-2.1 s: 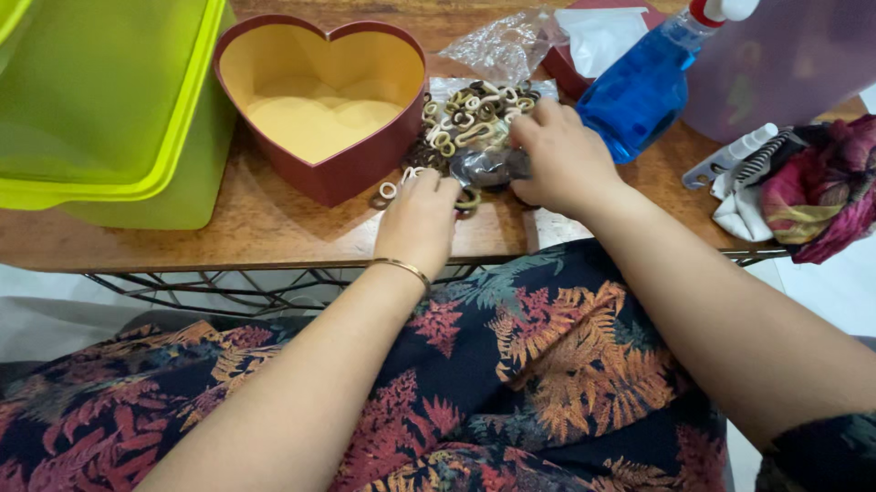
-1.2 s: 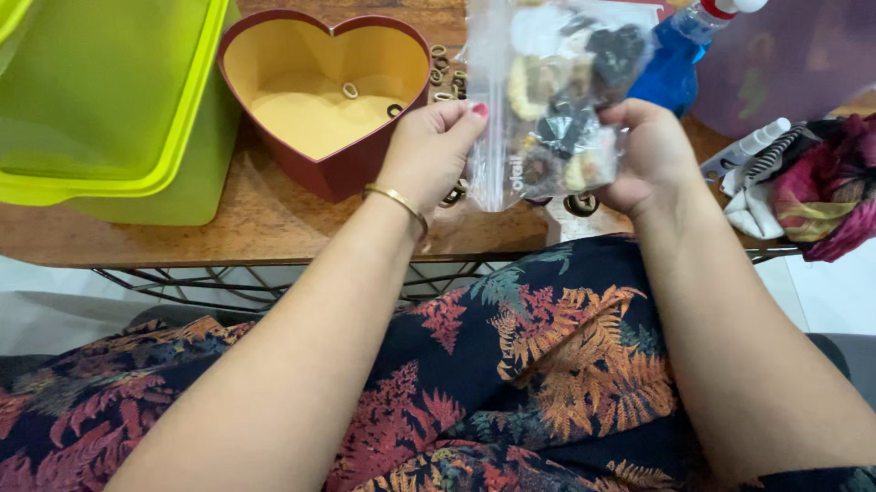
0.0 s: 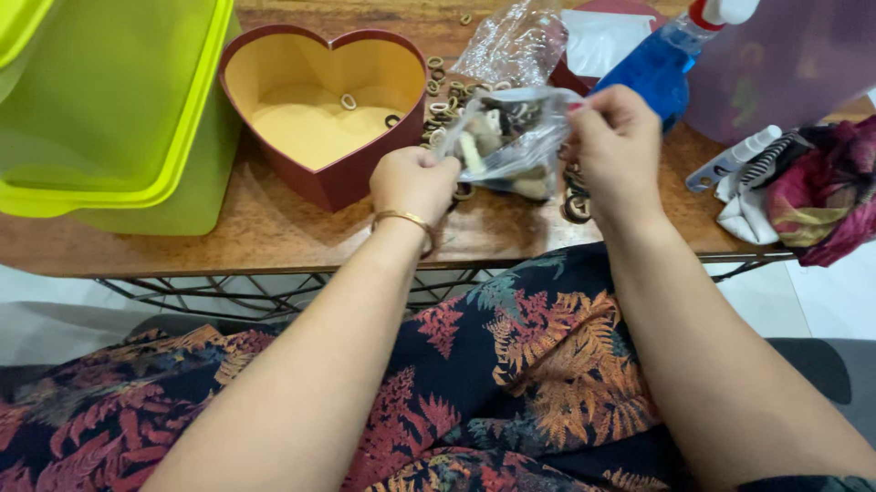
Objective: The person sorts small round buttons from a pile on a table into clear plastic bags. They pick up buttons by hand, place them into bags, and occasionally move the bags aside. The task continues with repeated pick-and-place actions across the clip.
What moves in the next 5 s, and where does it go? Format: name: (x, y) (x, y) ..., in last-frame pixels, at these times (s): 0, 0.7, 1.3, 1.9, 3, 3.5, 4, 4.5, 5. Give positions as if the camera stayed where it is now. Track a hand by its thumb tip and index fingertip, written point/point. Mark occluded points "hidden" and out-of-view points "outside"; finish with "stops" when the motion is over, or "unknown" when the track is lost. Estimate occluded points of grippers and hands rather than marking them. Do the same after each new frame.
clear zip-lock bag: (506, 139) (504, 133) (538, 85) (593, 77) (513, 2) (472, 47) (457, 46) (556, 112) (428, 216)
cream fluffy hair tie: hidden hidden (487, 134) (487, 134) (487, 134) (482, 138) (474, 87) (598, 123) (476, 201)
left hand: (448, 164)/(439, 178) (454, 157)/(440, 139) (389, 106)/(382, 99) (343, 141)/(341, 136) (465, 201)/(461, 194) (416, 186)/(416, 182) (438, 193)/(434, 188) (372, 86)/(425, 108) (390, 243)/(366, 184)
right hand: (579, 106)/(579, 113) (570, 98)/(564, 113) (587, 37)/(592, 52) (678, 41)/(674, 67) outside (490, 133)/(499, 114) (488, 91)/(481, 45) (590, 107)/(585, 91) (475, 192)/(449, 185)

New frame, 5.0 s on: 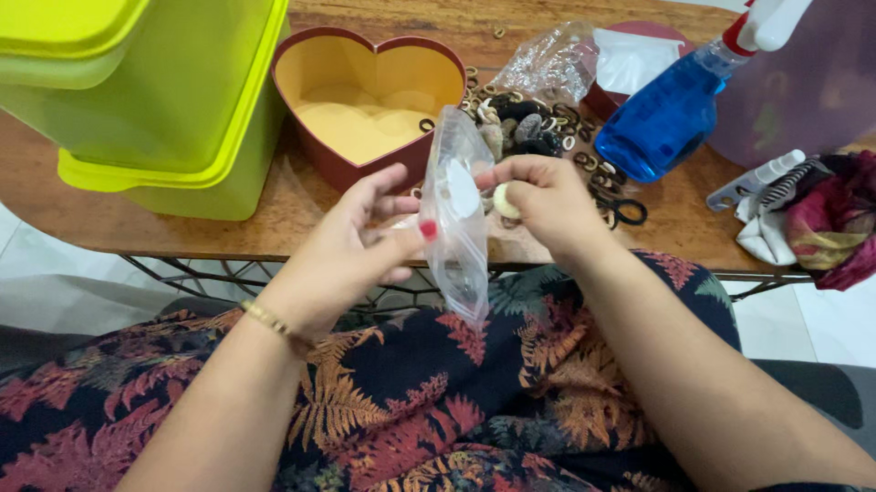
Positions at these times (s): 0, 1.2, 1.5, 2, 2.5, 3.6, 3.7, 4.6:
clear zip-lock bag: (458, 212) (342, 208) (318, 212) (360, 253) (560, 37) (545, 53) stops
small crinkled cellophane bag: (547, 61) (528, 42) (390, 189) (338, 197) (306, 170) (362, 212) (373, 238) (303, 219)
cream fluffy hair tie: (508, 200) (585, 78) (488, 200) (419, 273) (577, 69) hidden hidden hidden
left hand: (424, 232)/(402, 176) (397, 252)/(371, 206) (374, 201)/(385, 196) (342, 206)/(358, 208) (325, 187)/(333, 188) (374, 207)/(376, 200) (367, 184)/(376, 179) (330, 203)/(339, 211)
right hand: (504, 194)/(479, 185) (593, 75)/(583, 47) (484, 188)/(465, 173) (420, 273)/(389, 262) (579, 65)/(567, 33) (467, 145)/(458, 140) (467, 152)/(459, 144) (449, 81)/(447, 81)

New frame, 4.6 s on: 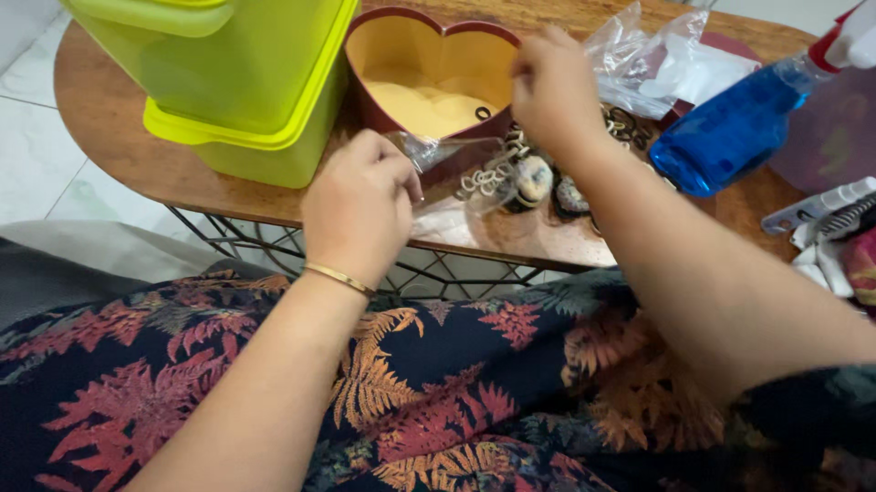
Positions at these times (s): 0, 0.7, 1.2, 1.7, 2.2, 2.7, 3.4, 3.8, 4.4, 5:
small crinkled cellophane bag: (458, 184) (433, 178) (447, 196) (455, 198) (485, 167) (497, 183) (456, 173) (459, 170) (467, 171) (482, 186)
small black hair tie: (483, 113) (450, 71) hidden hidden hidden hidden hidden hidden hidden hidden
left hand: (404, 183)/(412, 192) (420, 198)/(427, 184) (433, 210)/(438, 193) (444, 211)/(446, 188) (496, 198)/(490, 172) (504, 198)/(497, 140) (439, 193)/(436, 143) (443, 197)/(442, 147) (445, 197)/(446, 147) (484, 211)/(474, 153)
right hand: (524, 75)/(522, 75) (457, 65)/(456, 66) (573, 174)/(560, 152) (531, 150)/(516, 137) (610, 108)/(611, 99) (520, 180)/(502, 157) (556, 185)/(560, 179) (534, 150)/(532, 140) (472, 183)/(500, 145) (577, 98)/(578, 115)

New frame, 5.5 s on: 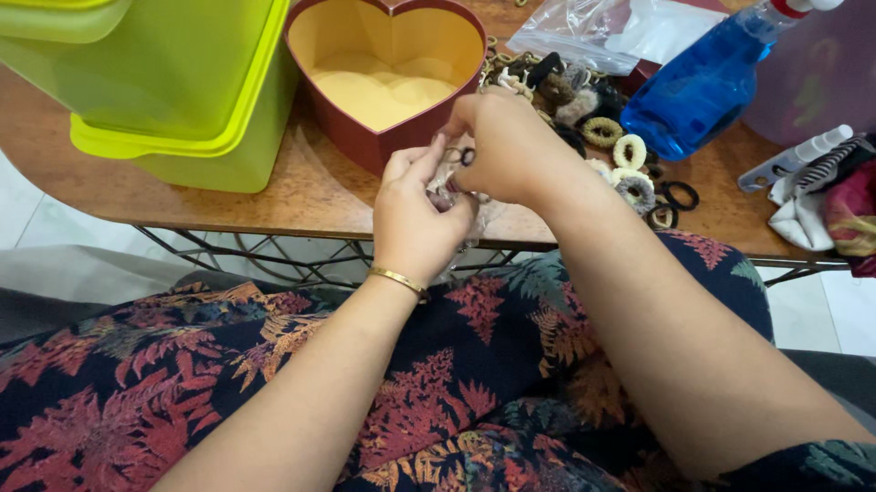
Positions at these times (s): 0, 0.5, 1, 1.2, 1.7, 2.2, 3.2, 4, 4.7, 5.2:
small crinkled cellophane bag: (452, 184) (444, 168) (445, 171) (443, 169) (441, 169) (424, 155) (390, 140) (355, 149) (387, 150) (394, 171)
stack of lime green containers: (157, 82) (157, 82) (157, 82) (157, 82) (157, 82) (157, 82) (87, 31) (37, 46) stops
left hand: (466, 196)/(445, 135) (437, 195)/(413, 138) (441, 202)/(417, 140) (440, 200)/(412, 140) (432, 191)/(403, 131) (410, 171)/(382, 113) (376, 161)/(353, 153) (327, 165)/(312, 136) (381, 177)/(352, 124) (410, 197)/(374, 133)
right hand: (460, 178)/(459, 137) (518, 172)/(516, 144) (468, 173)/(467, 159) (484, 171)/(485, 163) (457, 169)/(461, 149) (473, 153)/(480, 127) (269, 123)/(257, 75) (414, 57)/(417, 51) (454, 177)/(451, 176) (428, 137)/(418, 127)

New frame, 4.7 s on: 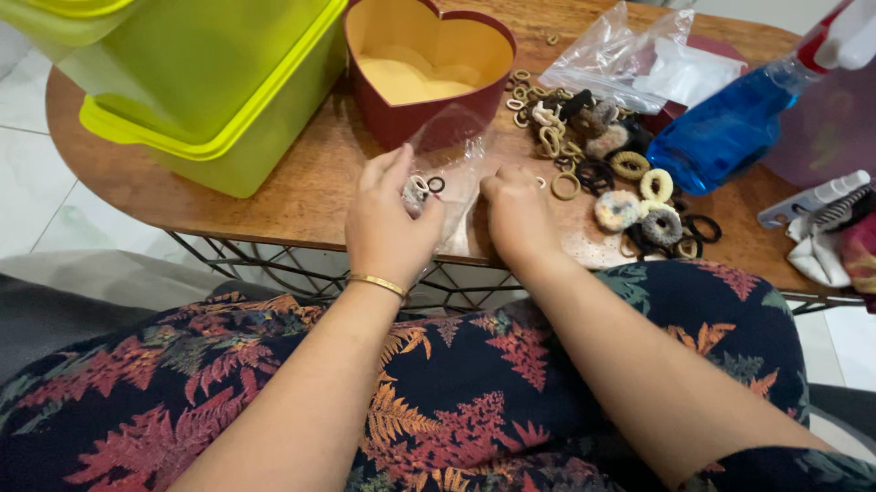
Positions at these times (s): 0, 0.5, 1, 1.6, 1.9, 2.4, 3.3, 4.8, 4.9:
clear zip-lock bag: (616, 57) (616, 57) (616, 57) (616, 57) (609, 57) (587, 48) (563, 72) stops
small crinkled cellophane bag: (441, 171) (446, 191) (451, 188) (448, 187) (445, 186) (437, 185) (443, 190) (434, 176) (435, 173)
left hand: (433, 197)/(409, 144) (460, 217)/(430, 154) (451, 213)/(422, 154) (453, 210)/(421, 152) (451, 210)/(421, 151) (449, 210)/(420, 152) (454, 211)/(426, 152) (429, 199)/(402, 147) (430, 200)/(403, 146)
right hand: (496, 198)/(492, 196) (483, 160)/(475, 150) (527, 156)/(538, 107) (541, 133)/(566, 112) (593, 115)/(615, 118) (579, 98)/(614, 92) (558, 114)/(548, 105) (525, 175)/(526, 169) (535, 162)/(537, 156)

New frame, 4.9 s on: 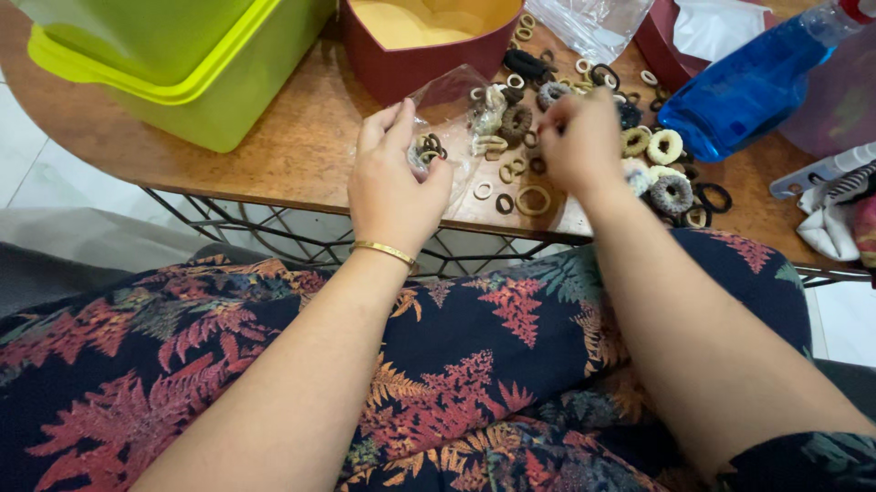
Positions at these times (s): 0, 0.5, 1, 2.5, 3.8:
right hand: (547, 125)/(551, 119) (557, 106)/(553, 92) (512, 163)/(508, 150) (499, 198)/(501, 191) (532, 90)/(544, 78)

